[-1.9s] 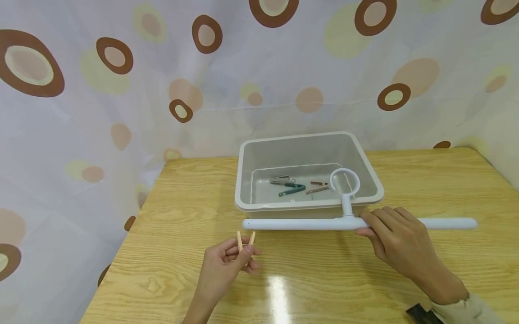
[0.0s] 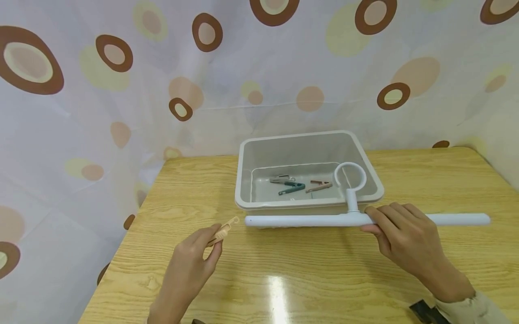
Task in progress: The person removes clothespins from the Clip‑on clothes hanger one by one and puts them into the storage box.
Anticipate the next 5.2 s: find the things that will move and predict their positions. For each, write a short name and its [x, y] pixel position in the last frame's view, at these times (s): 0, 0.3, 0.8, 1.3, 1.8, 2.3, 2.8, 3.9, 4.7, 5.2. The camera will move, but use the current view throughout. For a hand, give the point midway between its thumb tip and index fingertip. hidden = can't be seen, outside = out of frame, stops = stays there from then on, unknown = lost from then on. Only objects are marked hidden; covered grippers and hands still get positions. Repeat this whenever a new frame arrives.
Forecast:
light orange clothespin: [221, 233] [222, 219] [229, 206] [245, 189] [263, 170] [277, 153] [283, 142] [302, 125] [300, 132] [299, 144]
white clothes hanger: [355, 220] [356, 220] [355, 221] [355, 221] [356, 223] [356, 223] [358, 224] [360, 228] stops
left hand: [228, 232] [228, 219] [234, 205] [248, 190] [264, 172] [278, 158] [282, 148] [298, 131] [297, 137] [300, 140]
right hand: [367, 216] [368, 217] [367, 218] [368, 218] [369, 219] [370, 220] [372, 222] [374, 224] stops

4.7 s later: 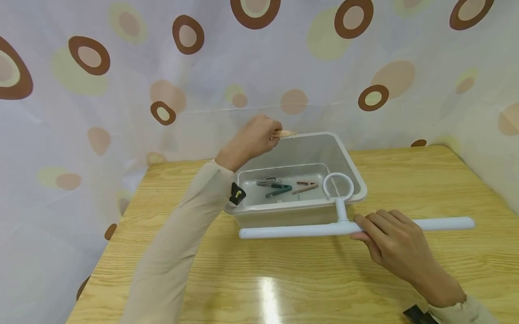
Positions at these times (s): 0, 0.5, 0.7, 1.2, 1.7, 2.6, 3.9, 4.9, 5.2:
light orange clothespin: [282, 134] [282, 147] [280, 182] stops
white clothes hanger: [345, 228] [345, 228] [346, 229] [341, 230] [335, 230] [338, 237] [333, 259] [326, 264] [324, 265]
left hand: [282, 139] [285, 142] [285, 141] [274, 132] [251, 148] [251, 163] unknown
right hand: [358, 225] [358, 225] [359, 226] [355, 225] [348, 227] [352, 233] [347, 254] [339, 259] [337, 259]

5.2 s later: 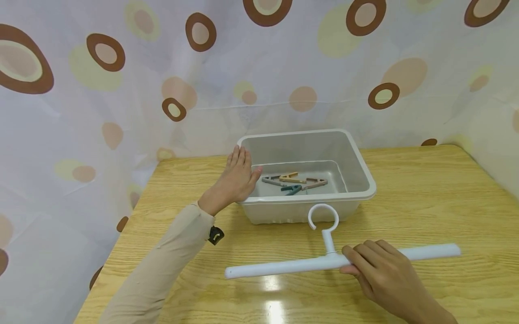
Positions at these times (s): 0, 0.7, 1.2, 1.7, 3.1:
white clothes hanger: [333, 260] [324, 262] [322, 259] [319, 263] [305, 264]
right hand: [346, 255] [337, 256] [333, 254] [331, 258] [314, 259]

